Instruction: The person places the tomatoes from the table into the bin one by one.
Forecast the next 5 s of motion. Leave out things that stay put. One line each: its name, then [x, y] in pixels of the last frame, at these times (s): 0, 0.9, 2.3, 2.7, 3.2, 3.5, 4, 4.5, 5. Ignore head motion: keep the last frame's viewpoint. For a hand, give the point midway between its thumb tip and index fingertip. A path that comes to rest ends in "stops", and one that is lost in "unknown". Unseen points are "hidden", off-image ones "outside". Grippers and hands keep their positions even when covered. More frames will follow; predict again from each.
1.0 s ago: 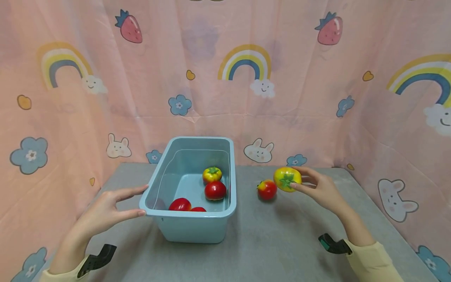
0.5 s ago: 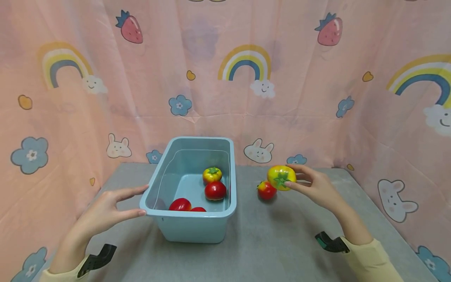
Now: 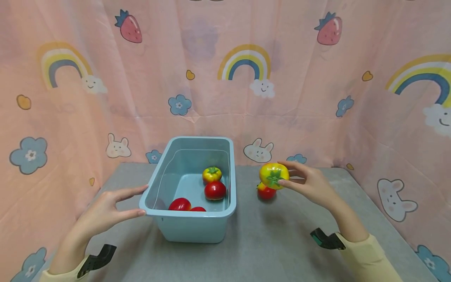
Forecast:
red and yellow tomato: [274, 175] [254, 170] [224, 162] [215, 169] [208, 203] stops
right hand: [285, 171] [265, 166] [234, 158] [226, 156] [234, 155] [245, 156] [261, 161] [273, 167] [279, 174]

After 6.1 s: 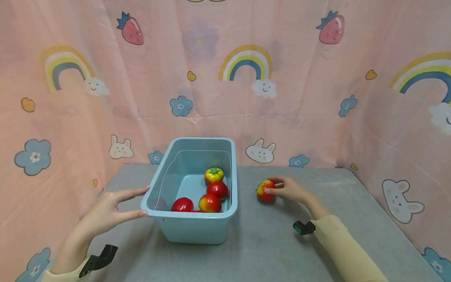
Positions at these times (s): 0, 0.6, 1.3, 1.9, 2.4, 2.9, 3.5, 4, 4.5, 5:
red and yellow tomato: [266, 191] [264, 193] [265, 193] [266, 190] [268, 188] [269, 187] [269, 184] [265, 180] [264, 175] [262, 169]
right hand: [272, 185] [268, 188] [269, 189] [271, 186] [273, 184] [274, 182] [273, 179] [269, 176] [268, 171] [267, 165]

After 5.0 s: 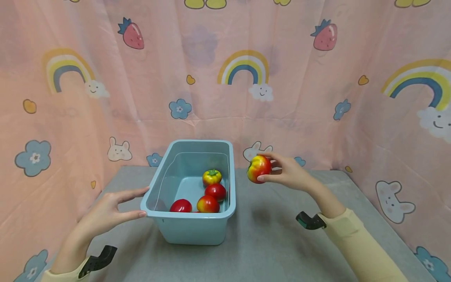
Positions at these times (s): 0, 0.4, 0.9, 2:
red and yellow tomato: [259, 169] [256, 163] [248, 157] [226, 148]
right hand: [264, 167] [261, 161] [253, 155] [231, 146]

